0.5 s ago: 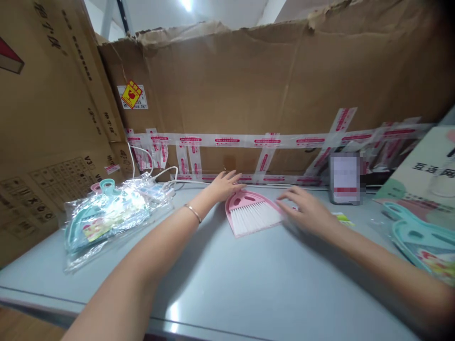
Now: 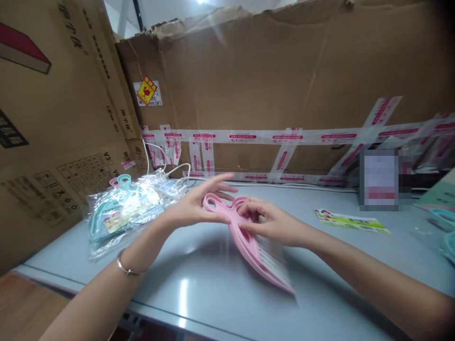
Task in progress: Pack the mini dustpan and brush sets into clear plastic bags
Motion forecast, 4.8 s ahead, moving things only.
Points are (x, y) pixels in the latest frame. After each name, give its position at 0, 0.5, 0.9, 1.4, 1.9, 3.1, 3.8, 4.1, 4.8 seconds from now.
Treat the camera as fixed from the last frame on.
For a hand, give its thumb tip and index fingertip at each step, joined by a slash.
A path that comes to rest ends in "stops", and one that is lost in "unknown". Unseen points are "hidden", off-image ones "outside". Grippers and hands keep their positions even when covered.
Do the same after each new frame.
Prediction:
pink dustpan: (249, 242) (215, 204) (214, 204) (223, 198) (211, 198) stops
pink brush with white bristles: (255, 237) (271, 191) (254, 205) (262, 202) stops
teal dustpan: (448, 232) (448, 232) (448, 232) (449, 224) (449, 219) (346, 225) hidden hidden (226, 199)
teal brush with blue bristles: outside outside outside outside (430, 216) (336, 222) (280, 205) (276, 193) (258, 198)
green and yellow paper label: hidden hidden hidden hidden (429, 234) (397, 287) stops
clear plastic bag: (441, 237) (441, 237) (441, 237) (448, 241) (454, 243) (172, 186) (178, 195) stops
left hand: (233, 225)/(242, 193) (201, 200)/(200, 196) (197, 221)/(209, 223) (218, 208)/(231, 205) (371, 196)/(347, 190) (164, 169)/(156, 166) (252, 192)/(252, 175) (235, 185)/(231, 175) (219, 212)/(215, 207)
right hand: (240, 225)/(242, 223) (269, 195)/(270, 198) (270, 209)/(254, 212) unknown

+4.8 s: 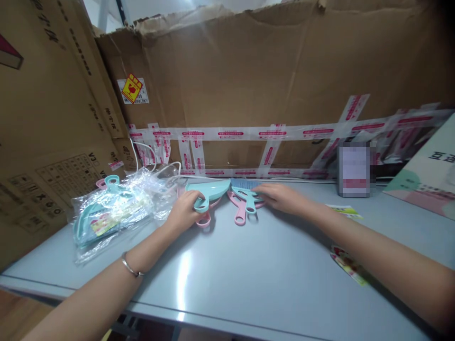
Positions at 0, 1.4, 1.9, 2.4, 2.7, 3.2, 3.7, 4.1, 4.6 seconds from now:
teal dustpan: (209, 192) (255, 216) (247, 217) (245, 216) (244, 214) (243, 213) (235, 198) (240, 205) (237, 208)
teal brush with blue bristles: (245, 192) (266, 186) (259, 184) (264, 186) (267, 190) (349, 158) (253, 221) (252, 215) (252, 214)
left hand: (208, 208)/(205, 203) (239, 196)/(240, 185) (230, 202)/(234, 200) (229, 202)/(233, 200) (227, 201)/(231, 200) (226, 199)/(231, 198) (234, 197)/(235, 196) (244, 211)/(241, 195) (240, 209)/(239, 196)
right hand: (264, 196)/(253, 194) (272, 207)/(278, 211) (260, 210)/(255, 193) (265, 206)/(262, 207) (273, 193)/(272, 193) (354, 158)/(361, 166) (263, 205)/(266, 203) (262, 199)/(266, 195) (265, 201)/(257, 190)

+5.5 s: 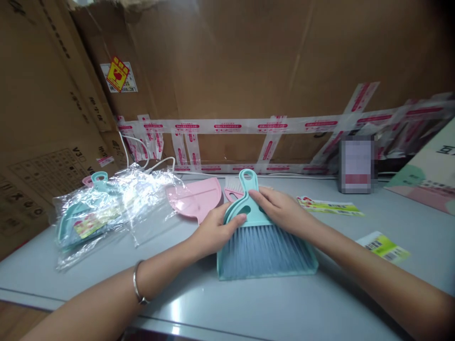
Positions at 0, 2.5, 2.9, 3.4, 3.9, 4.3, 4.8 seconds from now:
teal dustpan: (259, 235) (236, 210) (237, 212) (242, 199) (256, 203) (260, 201) (247, 221)
teal brush with blue bristles: (257, 227) (237, 209) (239, 211) (242, 197) (255, 201) (259, 200) (247, 218)
green and yellow paper label: (382, 247) hidden (236, 226) (240, 200) (259, 204) (264, 203) (253, 219)
clear plastic bag: (149, 201) (149, 201) (149, 201) (149, 201) (149, 201) (154, 197) (188, 200)
left hand: (246, 213)/(247, 211) (225, 200)/(226, 200) (233, 203)/(230, 200) (232, 201)/(225, 192) (228, 195)/(228, 196) (165, 209)/(169, 197) (188, 188)/(191, 190)

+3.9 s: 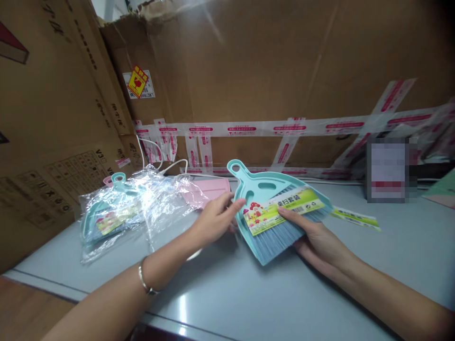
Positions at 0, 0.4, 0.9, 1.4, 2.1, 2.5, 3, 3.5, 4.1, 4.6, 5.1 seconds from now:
teal dustpan: (274, 208) (278, 207) (264, 227) (269, 238) (258, 243) (275, 219) (279, 212) (262, 209) (265, 210) (266, 201) (262, 198)
teal brush with blue bristles: (272, 206) (276, 205) (264, 224) (268, 234) (262, 239) (273, 215) (278, 208) (262, 206) (265, 207) (264, 199) (261, 196)
green and yellow paper label: (282, 210) (287, 209) (277, 226) (274, 235) (279, 251) (287, 223) (292, 211) (273, 209) (275, 211) (273, 201) (267, 195)
clear plastic bag: (169, 204) (171, 198) (205, 202) (227, 185) (256, 198) (265, 188) (274, 192) (266, 196) (268, 204) (270, 199) (264, 198)
left hand: (245, 199)/(244, 200) (180, 210)/(183, 198) (203, 190)/(205, 192) (235, 201)/(235, 201) (271, 236)/(276, 234) (222, 184)/(216, 176) (265, 218)/(255, 203) (247, 210)/(245, 201) (261, 226)/(236, 187) (253, 222)/(246, 189) (244, 213)/(231, 198)
right hand: (276, 207)/(276, 196) (281, 205)/(280, 195) (273, 217)/(266, 208) (271, 228)/(262, 218) (267, 242)/(257, 219) (283, 217)/(276, 198) (287, 207)/(284, 195) (292, 201)/(292, 205) (288, 210)/(284, 210) (290, 224)/(275, 199) (283, 218)/(290, 220)

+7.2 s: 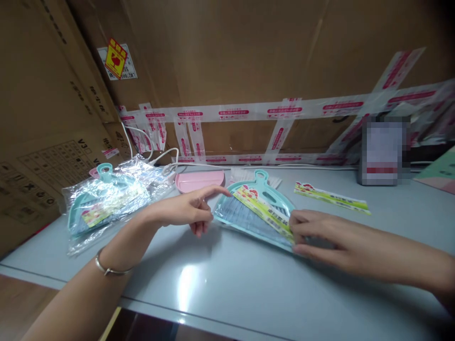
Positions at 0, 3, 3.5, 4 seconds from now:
pink dustpan: (200, 181) (200, 181) (199, 178) (191, 165)
teal dustpan: (256, 210) (444, 227) stops
teal brush with blue bristles: (256, 208) (445, 225) stops
green and yellow paper label: (263, 211) (449, 227) stops
clear plastic bag: (255, 213) (440, 237) stops
left hand: (217, 218)/(228, 199) (219, 198)/(206, 210) (195, 193)/(194, 191) (137, 131)/(148, 131)

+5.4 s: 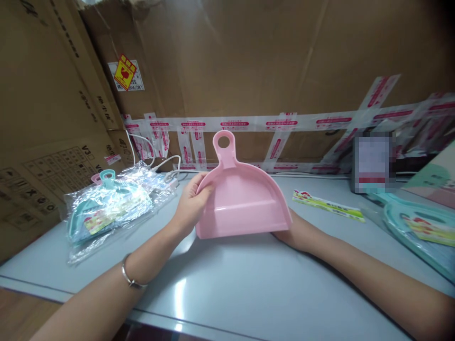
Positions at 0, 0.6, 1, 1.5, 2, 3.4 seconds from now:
pink dustpan: (240, 199) (224, 190) (243, 202) (245, 205) (259, 224) (250, 247)
pink brush with white bristles: hidden (277, 234) (272, 227) (264, 227) (257, 225) (246, 238)
left hand: (216, 183)/(218, 178) (205, 180)/(207, 171) (237, 197)/(247, 188) (256, 209)/(252, 191) (249, 205)/(246, 202) (245, 200)/(239, 215)
right hand: (260, 221)/(251, 214) (288, 242)/(288, 243) (288, 210)/(289, 220) (271, 204)/(271, 208) (263, 204)/(258, 206) (254, 217)/(241, 211)

